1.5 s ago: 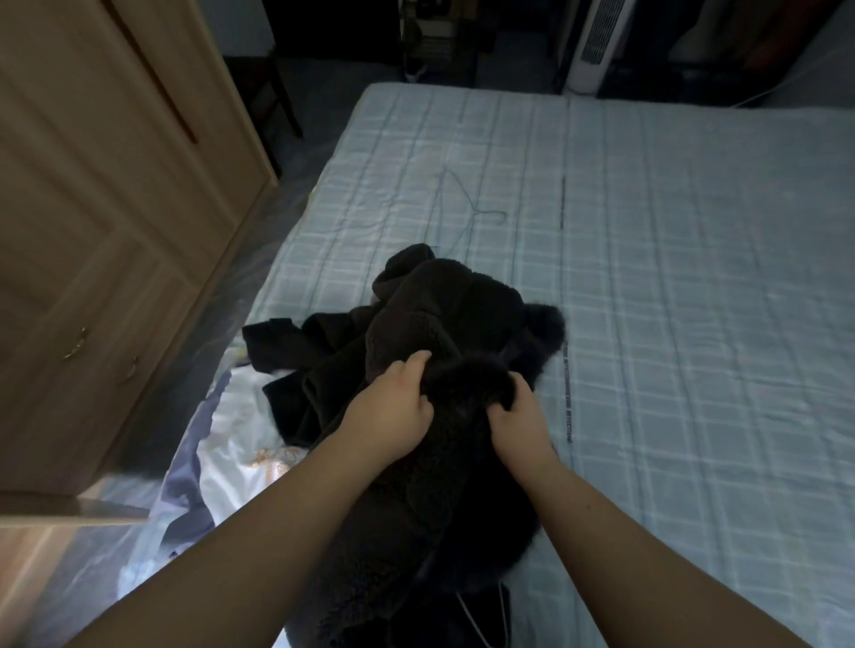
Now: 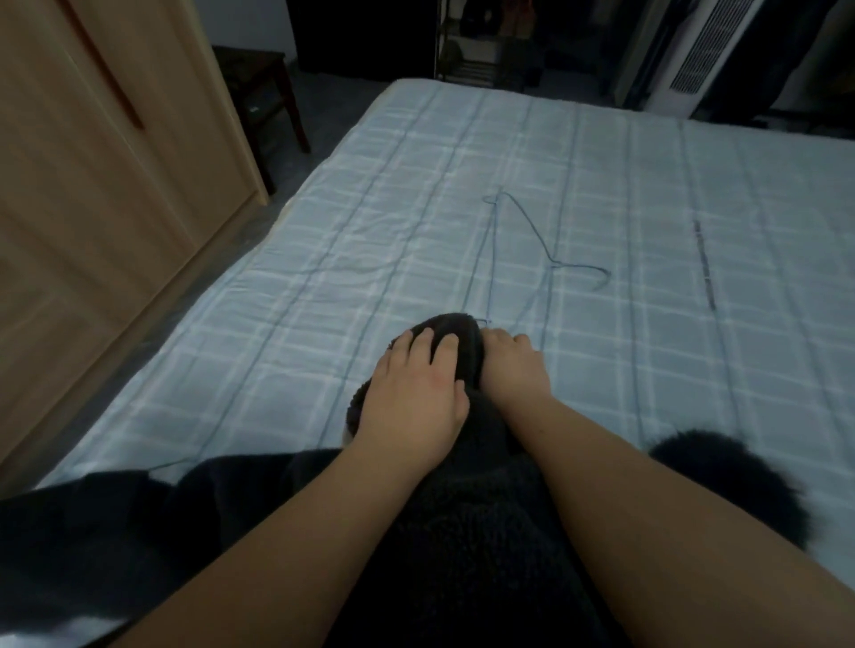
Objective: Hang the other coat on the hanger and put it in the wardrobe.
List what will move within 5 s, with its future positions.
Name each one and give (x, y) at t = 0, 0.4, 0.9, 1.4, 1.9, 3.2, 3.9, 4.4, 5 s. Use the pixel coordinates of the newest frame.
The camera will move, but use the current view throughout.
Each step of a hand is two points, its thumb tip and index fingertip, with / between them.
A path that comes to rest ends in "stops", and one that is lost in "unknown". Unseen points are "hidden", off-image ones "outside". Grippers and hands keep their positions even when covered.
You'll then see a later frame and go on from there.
pale blue-white wire hanger: (518, 265) (547, 314) hidden hidden hidden hidden hidden hidden hidden
left hand: (456, 382)/(444, 331) (471, 406)/(458, 333) unknown
right hand: (484, 360)/(484, 337) (560, 340)/(570, 331) unknown

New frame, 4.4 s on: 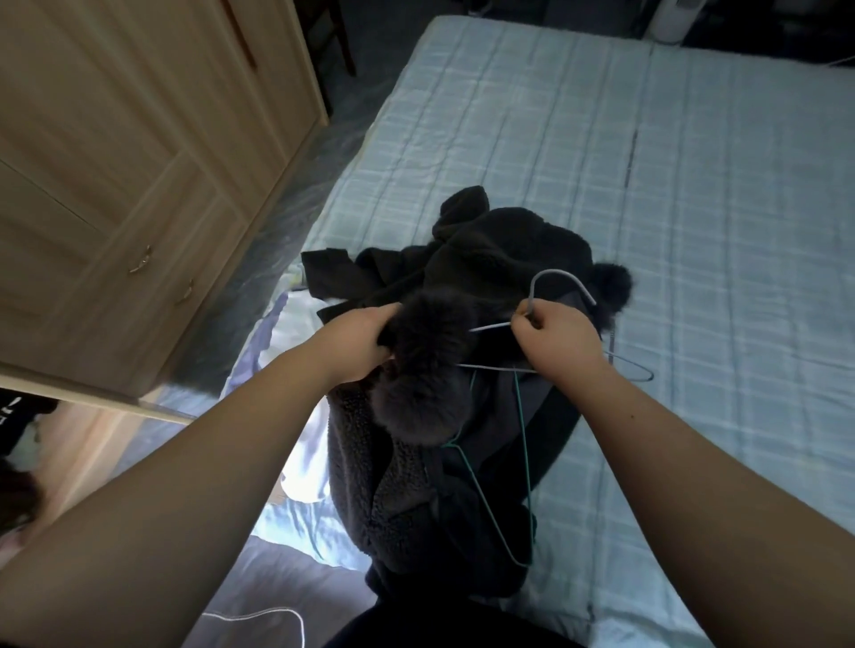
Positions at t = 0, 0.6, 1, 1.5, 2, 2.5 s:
dark fleece coat with fur collar: (441, 401) (455, 387) (469, 387) (479, 395) (452, 390) (434, 390)
pale blue-white wire hanger: (524, 350) (590, 375) (652, 403) (678, 432) (658, 421) (658, 421)
left hand: (389, 352)/(411, 318) (429, 304)/(461, 276) (479, 299)/(503, 302) (479, 328)/(501, 321) (418, 349)/(406, 292) (380, 357)/(355, 330)
right hand: (523, 309)/(521, 334) (617, 338)/(615, 349) (697, 382)/(689, 384) (674, 418)/(680, 427) (485, 447)/(480, 445) (459, 448)/(461, 446)

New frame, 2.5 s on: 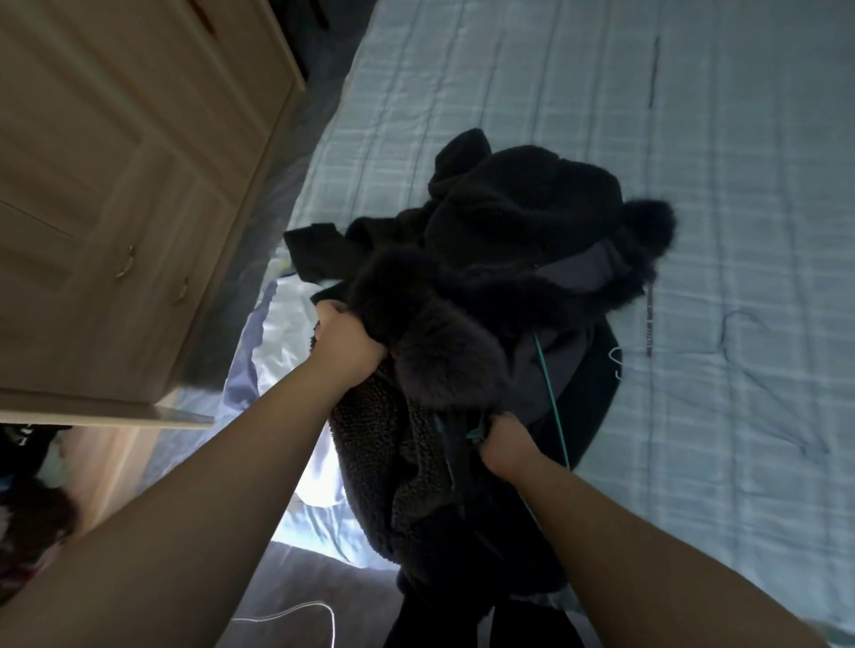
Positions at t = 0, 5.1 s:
dark fleece coat with fur collar: (448, 374) (398, 388)
green wire hanger: (524, 434) (336, 312)
left hand: (379, 345)/(347, 316) (223, 361)/(207, 367)
right hand: (483, 436)/(486, 433) (440, 241)/(456, 232)

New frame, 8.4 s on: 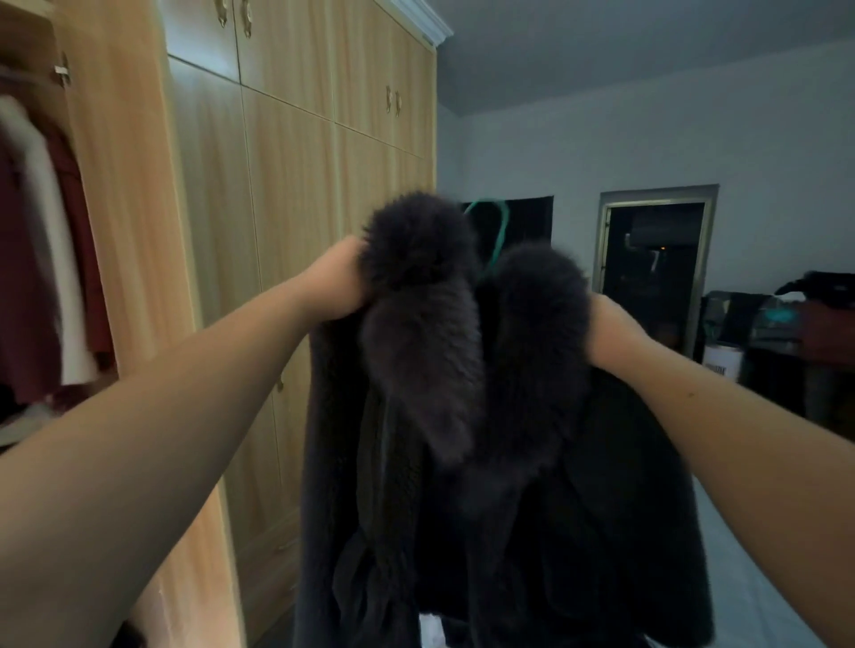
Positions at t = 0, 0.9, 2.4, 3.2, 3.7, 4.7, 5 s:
dark fleece coat with fur collar: (481, 454) (472, 509) (418, 502) (280, 510) (239, 474) (63, 398) outside
green wire hanger: (489, 265) (471, 320) (411, 309) (292, 327) (222, 304) (33, 230) outside
left hand: (388, 273)/(376, 289) (409, 329)/(408, 304) (350, 333)/(355, 332) (211, 360)/(233, 326) (117, 351)/(135, 306) outside outside
right hand: (573, 324)/(564, 313) (569, 349)/(553, 326) (452, 402)/(460, 366) (362, 353)/(358, 316) (294, 329)/(285, 315) (72, 260)/(76, 262) outside

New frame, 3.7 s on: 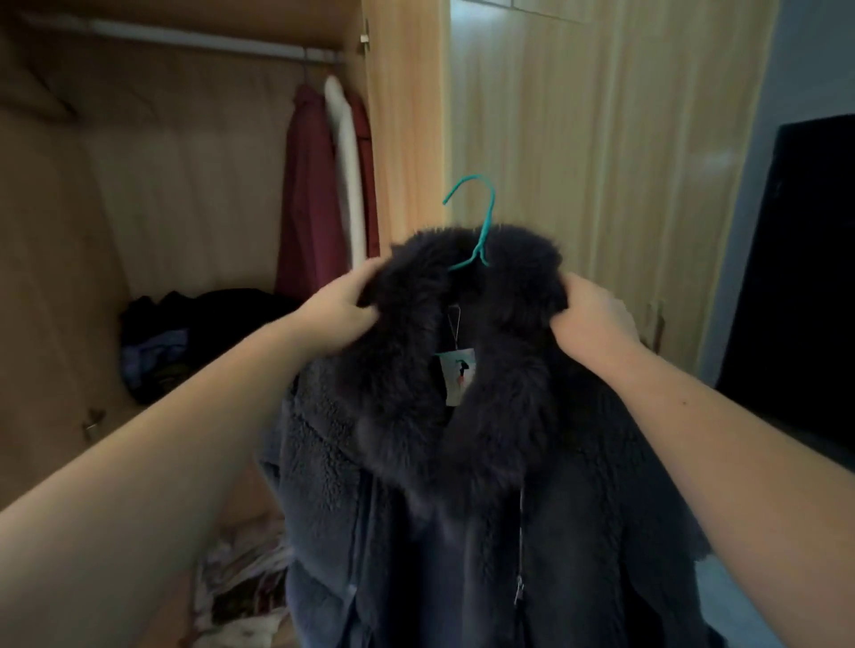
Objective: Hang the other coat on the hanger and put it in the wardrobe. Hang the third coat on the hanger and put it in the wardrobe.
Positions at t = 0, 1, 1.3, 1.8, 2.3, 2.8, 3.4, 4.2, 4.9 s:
dark fleece coat with fur collar: (474, 474) (343, 340) (294, 296) (290, 238) (290, 189) (287, 168) (286, 182) (267, 222) hidden
green wire hanger: (476, 270) (332, 190) (280, 176) (275, 135) (275, 95) (274, 70) (270, 85) hidden hidden
left hand: (378, 312)/(396, 266) (228, 281)/(231, 237) (196, 242)/(189, 201) (211, 180)/(203, 151) (232, 131)/(226, 105) (227, 99)/(220, 72) (238, 127)/(231, 101) (307, 274)/(309, 246) (452, 437)/(474, 397)
right hand: (553, 308)/(543, 288) (356, 217)/(358, 220) (304, 201)/(311, 202) (295, 154)/(302, 152) (296, 114)/(298, 112) (294, 90)/(295, 85) (292, 103)/(294, 89) (328, 287)/(337, 263) (461, 505)/(506, 487)

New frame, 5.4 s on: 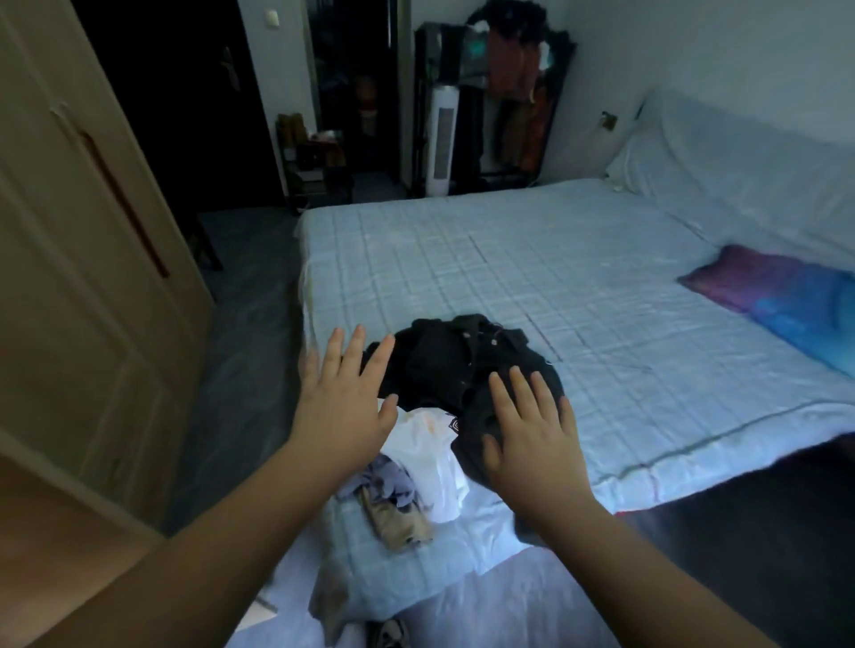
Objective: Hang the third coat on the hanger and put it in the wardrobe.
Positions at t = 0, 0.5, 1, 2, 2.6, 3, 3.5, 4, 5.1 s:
black coat with gold buttons: (461, 381) (461, 381) (461, 381) (479, 412) (482, 410) (476, 401) (486, 408) (492, 369) (556, 180)
purple hanger: hidden hidden (497, 333) (497, 333) (499, 330) (499, 321) (502, 325) (507, 283) (590, 25)
left hand: (393, 395)/(386, 334) (436, 324)/(432, 284) (497, 295)/(492, 270) (475, 335)/(473, 316) (483, 328)/(483, 311) (484, 312)/(487, 306) (489, 323)/(485, 314) (492, 276)/(485, 271) (537, 32)/(528, 7)
right hand: (491, 438)/(499, 382) (499, 349)/(506, 310) (540, 327)/(543, 306) (514, 349)/(520, 339) (506, 335)/(512, 327) (509, 331)/(517, 326) (515, 333)/(521, 328) (528, 290)/(523, 286) (625, 70)/outside

